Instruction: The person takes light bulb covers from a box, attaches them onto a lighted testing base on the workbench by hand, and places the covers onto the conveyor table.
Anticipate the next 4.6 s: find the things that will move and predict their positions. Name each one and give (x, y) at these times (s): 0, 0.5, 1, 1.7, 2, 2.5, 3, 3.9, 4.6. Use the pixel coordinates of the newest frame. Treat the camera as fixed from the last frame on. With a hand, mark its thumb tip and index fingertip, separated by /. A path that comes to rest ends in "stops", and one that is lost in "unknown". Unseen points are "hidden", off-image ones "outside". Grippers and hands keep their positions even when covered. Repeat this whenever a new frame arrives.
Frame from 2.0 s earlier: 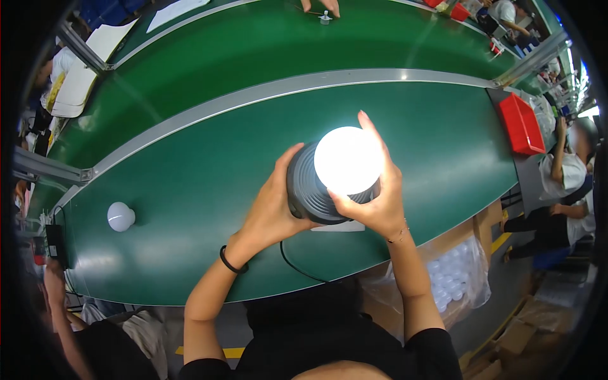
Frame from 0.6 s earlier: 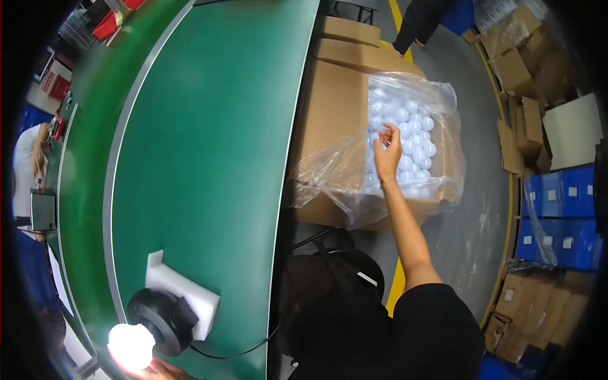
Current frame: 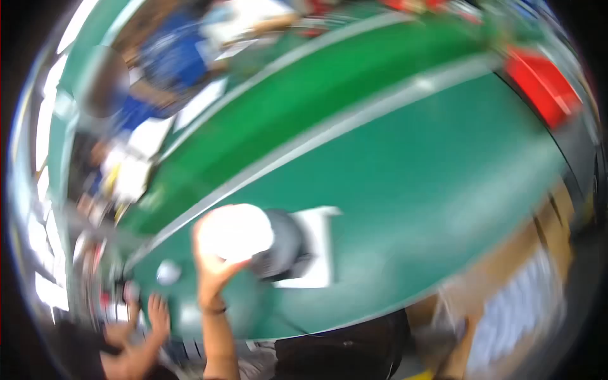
white bulb cover: (236, 232) hidden hidden (237, 228) (236, 229) (233, 231) (232, 230) (204, 234) (172, 258)
white bulb cover: hidden hidden hidden (305, 225) (291, 215) (273, 297) (265, 308) (226, 235) (238, 224)

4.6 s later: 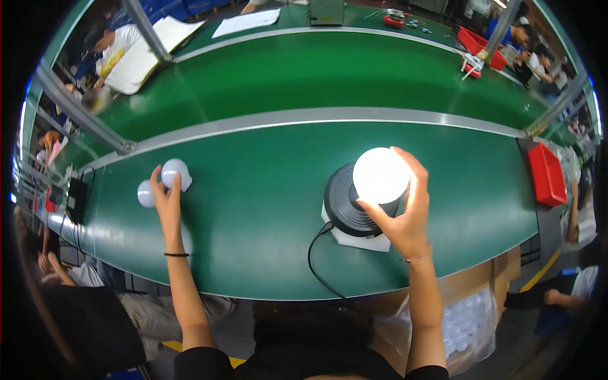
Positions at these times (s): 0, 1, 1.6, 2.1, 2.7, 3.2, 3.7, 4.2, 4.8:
white bulb cover: (381, 175) (384, 174) (388, 171) (388, 174) (368, 176) (369, 180) (368, 187) (316, 236) (315, 280)
round black testing base: (359, 201) (359, 201) (359, 201) (359, 201) (359, 201) (359, 201) (361, 211) (347, 220) (342, 235)
left hand: (175, 175)/(160, 167) (193, 184)/(165, 168) (189, 205)/(158, 191) (346, 210)/(332, 154) (365, 209)/(360, 171) (364, 208)/(364, 171) (362, 214)/(361, 176) (337, 233)/(338, 202) (334, 259)/(334, 242)
right hand: (358, 201)/(397, 152) (374, 204)/(402, 152) (383, 195)/(405, 148) (384, 204)/(418, 154) (369, 216)/(402, 156) (362, 241)/(406, 160) (360, 246)/(393, 175) (357, 259)/(372, 194) (365, 248)/(358, 226)

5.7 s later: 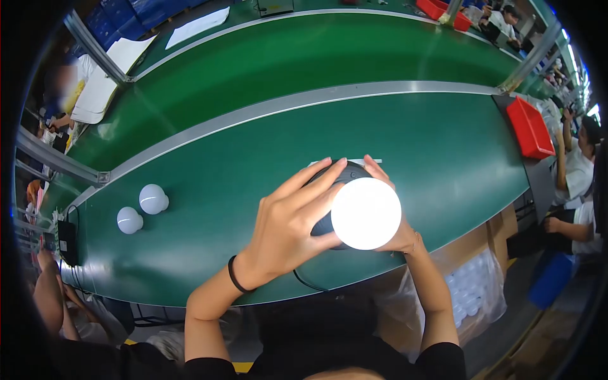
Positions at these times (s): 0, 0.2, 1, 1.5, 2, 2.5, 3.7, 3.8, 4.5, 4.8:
white bulb cover: (366, 213) (358, 187) (329, 219) (297, 267) (265, 257) (260, 247) (324, 181) (330, 179) (338, 192) (325, 181)
round black testing base: (344, 201) (343, 208) (326, 199) (315, 220) (305, 223) (303, 222) (326, 209) stops
left hand: (338, 226)/(341, 189) (335, 213)/(332, 173) (314, 219)/(320, 191) (303, 245)/(307, 224) (289, 235)/(284, 220) (299, 249)/(285, 225) (322, 215)/(317, 184) stops
right hand: (345, 243)/(365, 169) (344, 243)/(356, 163) (337, 245)/(343, 167) (337, 257)/(324, 195) (331, 258)/(308, 196) unknown

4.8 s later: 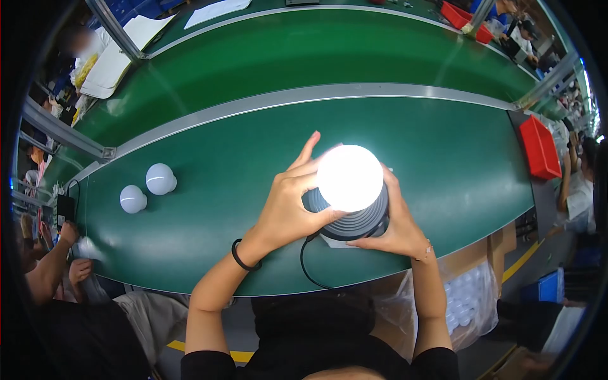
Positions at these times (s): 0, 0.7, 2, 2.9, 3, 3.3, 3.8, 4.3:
white bulb cover: (350, 178) (275, 153) (296, 166) (369, 167) (371, 167) (352, 178) (311, 175) (193, 180)
white bulb cover: hidden hidden hidden (402, 120) (401, 122) (394, 156) (375, 191) (359, 185)
left hand: (344, 210)/(342, 178) (296, 182)/(294, 164) (344, 198)/(332, 156) (348, 222)/(344, 174) (347, 221)/(344, 172) (343, 216)/(339, 170) (321, 212)/(315, 186) (207, 201)/(201, 192)
right hand: (351, 244)/(374, 162) (476, 259)/(492, 253) (443, 302)/(447, 307) (411, 115)/(397, 96) (397, 121)/(399, 94) (387, 184)/(408, 129) (358, 222)/(392, 161) (344, 213)/(370, 159)

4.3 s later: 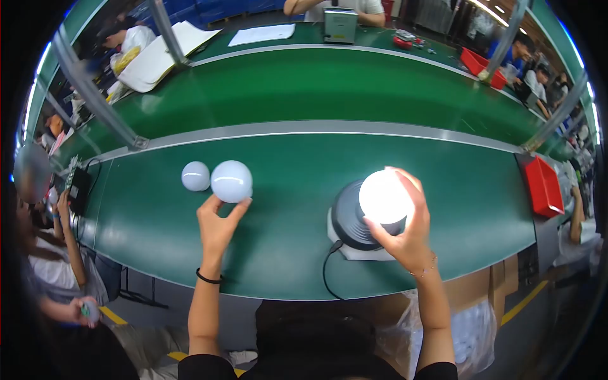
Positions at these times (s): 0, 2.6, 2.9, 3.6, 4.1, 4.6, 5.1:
white bulb cover: (232, 181) (198, 177) stops
white bulb cover: (386, 197) hidden (376, 181) (365, 192) stops

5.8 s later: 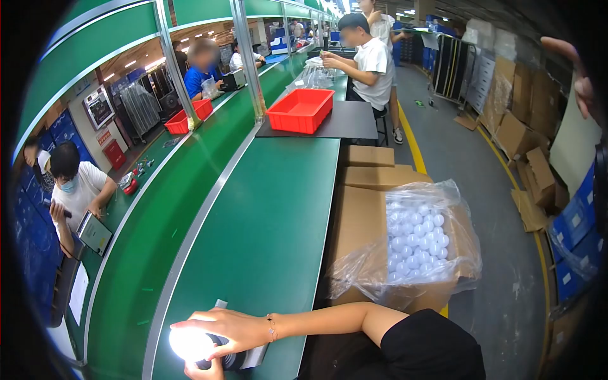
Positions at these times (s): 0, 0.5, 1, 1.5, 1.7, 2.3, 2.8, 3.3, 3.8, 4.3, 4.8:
white bulb cover: (191, 342) (192, 340) (193, 334) (194, 328) (198, 329) (191, 351) (191, 343) (191, 334) (193, 343) (222, 369) (200, 340)

